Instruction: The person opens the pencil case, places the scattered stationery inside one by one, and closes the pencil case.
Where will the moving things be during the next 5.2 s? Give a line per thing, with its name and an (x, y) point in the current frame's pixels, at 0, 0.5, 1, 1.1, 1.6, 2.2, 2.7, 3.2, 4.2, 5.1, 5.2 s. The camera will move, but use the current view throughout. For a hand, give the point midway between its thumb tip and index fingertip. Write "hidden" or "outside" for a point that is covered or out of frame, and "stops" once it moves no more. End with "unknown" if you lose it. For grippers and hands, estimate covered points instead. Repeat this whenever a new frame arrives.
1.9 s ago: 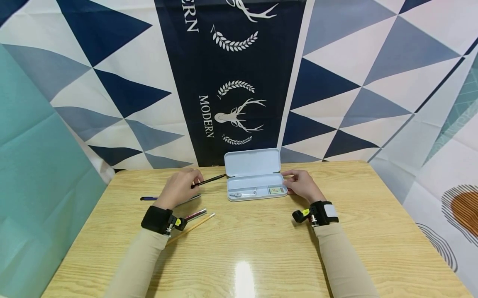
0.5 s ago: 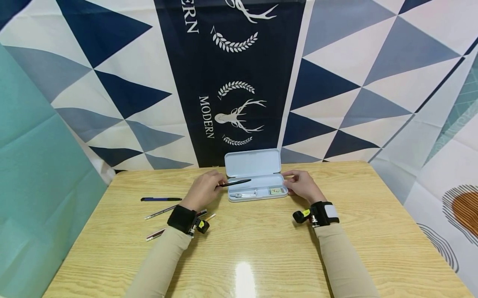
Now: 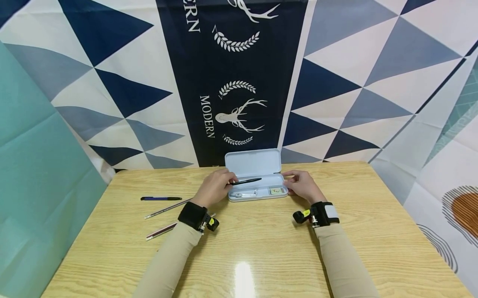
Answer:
black pen: (243, 181) (252, 181) (255, 180) (256, 180) (258, 183) (258, 185) stops
left hand: (242, 184) (251, 183) (255, 182) (256, 182) (257, 184) (258, 185) (259, 186) (259, 187) (258, 183) (247, 187) (245, 188)

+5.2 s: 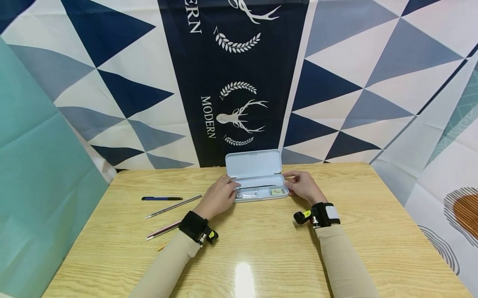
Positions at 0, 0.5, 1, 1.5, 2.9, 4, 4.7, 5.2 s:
left hand: (246, 188) (234, 189) (221, 192) (212, 192) (191, 198) (176, 208) stops

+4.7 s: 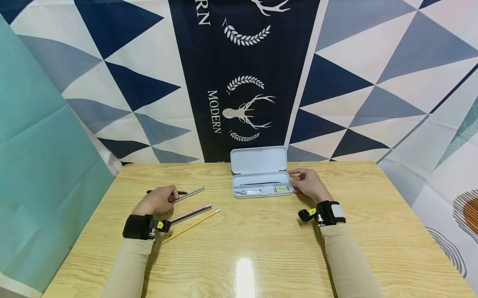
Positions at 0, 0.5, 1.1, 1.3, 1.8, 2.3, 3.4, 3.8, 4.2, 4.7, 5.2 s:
gray striped pencil: (181, 198) (183, 197) (182, 187) (182, 184) (183, 181) (191, 180) (204, 170) (212, 174) (219, 176) (228, 176) (239, 177)
left hand: (181, 202) (182, 201) (184, 194) (184, 190) (186, 187) (193, 184) (204, 175) (212, 178) (219, 179) (229, 179) (240, 180)

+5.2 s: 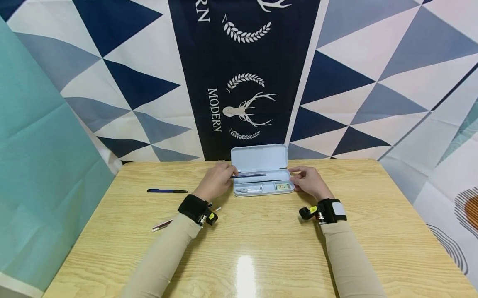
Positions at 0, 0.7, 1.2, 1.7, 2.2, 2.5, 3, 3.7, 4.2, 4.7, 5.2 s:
gray striped pencil: (240, 176) (255, 177) (260, 176) (260, 176) (261, 179) stops
left hand: (240, 178) (254, 178) (258, 176) (259, 178) (261, 178) (261, 178) (262, 178) (261, 180) (263, 176) (265, 176) (255, 180)

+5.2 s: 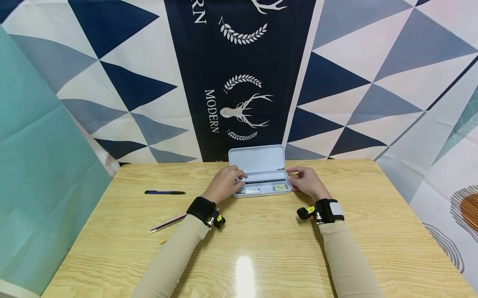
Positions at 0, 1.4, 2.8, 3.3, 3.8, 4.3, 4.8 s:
left hand: (253, 180) (215, 185) (182, 185) (174, 186) (168, 188) (168, 194) (168, 194)

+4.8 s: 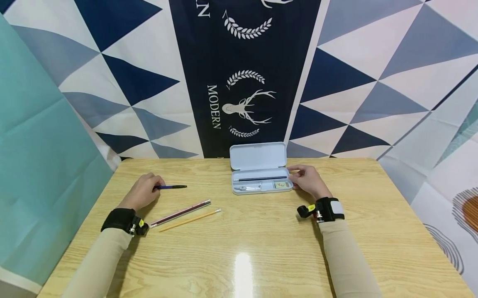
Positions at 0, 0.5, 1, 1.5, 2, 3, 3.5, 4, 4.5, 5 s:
blue and black pen: (167, 187) (168, 186) (169, 186) (167, 179) (170, 178) (182, 177) (190, 175) (196, 175) (204, 172) (210, 172)
left hand: (168, 190) (169, 189) (168, 188) (168, 182) (170, 181) (181, 179) (189, 178) (195, 178) (203, 175) (210, 174)

